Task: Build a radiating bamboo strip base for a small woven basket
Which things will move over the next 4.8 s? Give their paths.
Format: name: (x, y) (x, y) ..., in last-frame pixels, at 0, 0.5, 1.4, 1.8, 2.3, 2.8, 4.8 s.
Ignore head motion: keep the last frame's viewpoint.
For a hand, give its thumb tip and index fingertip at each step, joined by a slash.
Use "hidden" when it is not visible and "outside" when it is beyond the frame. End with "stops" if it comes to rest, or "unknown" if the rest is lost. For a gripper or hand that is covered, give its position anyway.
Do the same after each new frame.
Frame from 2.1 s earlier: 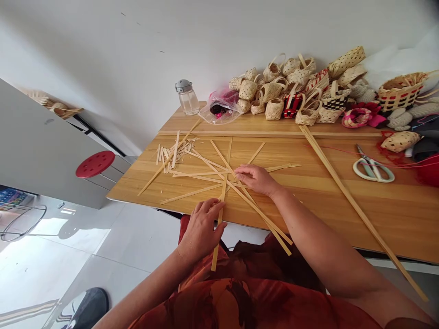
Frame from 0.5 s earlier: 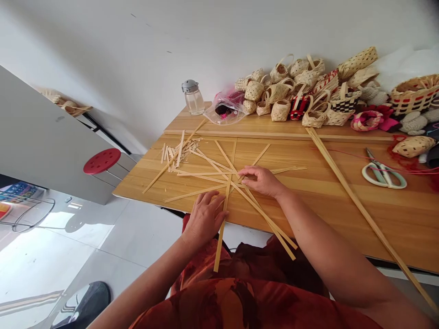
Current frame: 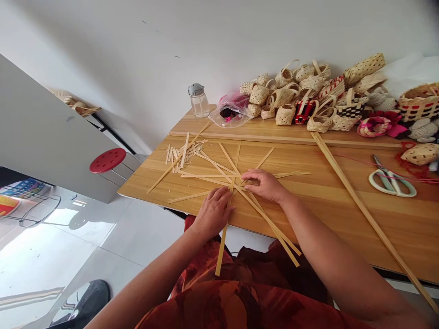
long bamboo strip: (357, 200) (357, 200) (357, 200) (341, 200) (352, 207) hidden (185, 210)
left hand: (232, 206)/(234, 193) (231, 204)/(234, 198) (230, 204)/(233, 197) (229, 204)/(232, 196) (229, 204)/(232, 196) (227, 200)/(232, 193) (146, 238)/(154, 229)
right hand: (246, 187)/(241, 180) (246, 184)/(241, 179) (346, 194)/(351, 195) (348, 201)/(360, 204) (362, 200)/(374, 208) unknown

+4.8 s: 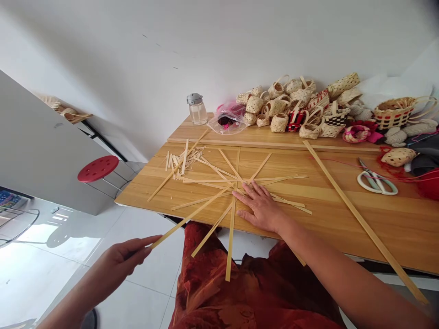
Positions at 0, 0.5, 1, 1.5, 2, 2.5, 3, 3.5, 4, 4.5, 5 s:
long bamboo strip: (190, 217) (191, 214) (192, 218) (194, 213) (200, 208) (203, 207) (199, 203) (200, 205) hidden hidden hidden
left hand: (152, 247)/(159, 238) (158, 242)/(161, 233) (187, 230)/(186, 229) (196, 217)/(197, 210) (210, 199)/(212, 195) (209, 200)/(208, 193) (206, 196)/(208, 193) (223, 167)/(224, 168) (233, 161)/(232, 159) (231, 160)/(231, 158) (229, 159)/(229, 158)

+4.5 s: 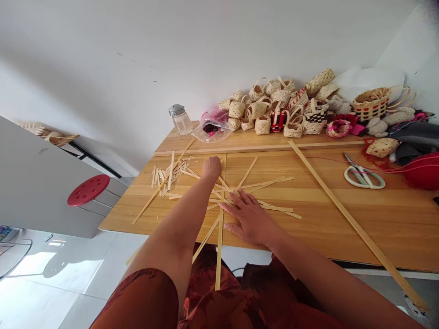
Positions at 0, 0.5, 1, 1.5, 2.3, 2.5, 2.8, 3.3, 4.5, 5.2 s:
long bamboo strip: hidden hidden hidden (201, 215) hidden hidden hidden (216, 190) (209, 199) (212, 201)
left hand: (218, 168)/(218, 166) (216, 168)/(216, 166) (219, 167)/(216, 164) (218, 163)/(217, 163) (222, 164)/(219, 163) (221, 163)/(219, 162) (223, 160)/(225, 159) (232, 169)/(231, 170) (205, 202)/(210, 199) (208, 202)/(214, 196)

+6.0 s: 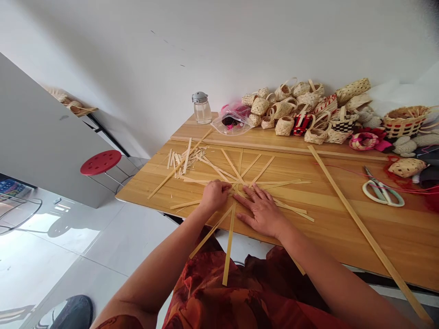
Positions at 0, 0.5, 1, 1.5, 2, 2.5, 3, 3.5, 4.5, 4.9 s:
left hand: (226, 191)/(231, 187) (227, 189)/(233, 187) (227, 189)/(233, 187) (228, 189)/(234, 186) (226, 188)/(234, 183) (232, 192)/(234, 184) (236, 196)/(236, 185) stops

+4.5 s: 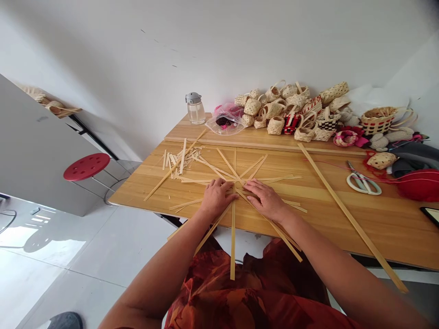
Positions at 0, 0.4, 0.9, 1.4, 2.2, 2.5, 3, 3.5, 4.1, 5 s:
left hand: (237, 195)/(233, 184) (237, 195)/(234, 184) (229, 191)/(232, 182) (222, 191)/(229, 182) (223, 187)/(229, 183) (228, 190)/(231, 183) (231, 194)/(233, 186) (232, 194)/(234, 189) (234, 194)/(236, 189) (238, 192)/(238, 190)
right hand: (249, 196)/(242, 187) (249, 196)/(242, 187) (250, 196)/(242, 186) (249, 196)/(242, 187) (249, 195)/(242, 186) (249, 195)/(242, 187) (249, 195)/(242, 187) (250, 194)/(243, 185) (250, 194)/(242, 186) (255, 186)/(239, 182)

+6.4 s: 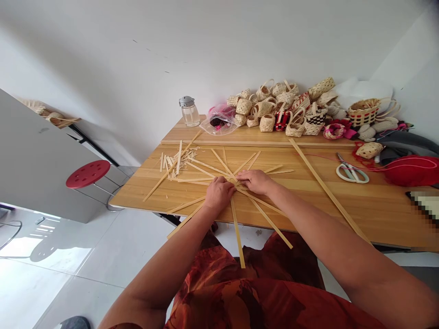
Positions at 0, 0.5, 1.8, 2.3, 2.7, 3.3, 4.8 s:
left hand: (234, 188)/(234, 189) (233, 189)/(234, 188) (233, 191)/(233, 180) (233, 191)/(233, 182) (226, 189)/(229, 185) (211, 199)/(214, 195) (202, 216)/(210, 208)
right hand: (244, 181)/(234, 180) (241, 188)/(234, 179) (241, 185)/(233, 179) (239, 190)/(234, 178) stops

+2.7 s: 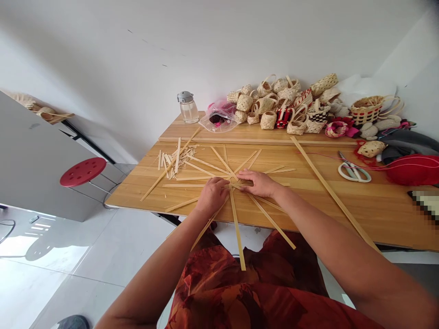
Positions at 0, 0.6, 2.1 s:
left hand: (227, 188)/(230, 184) (211, 199)/(214, 195) (202, 217)/(210, 208)

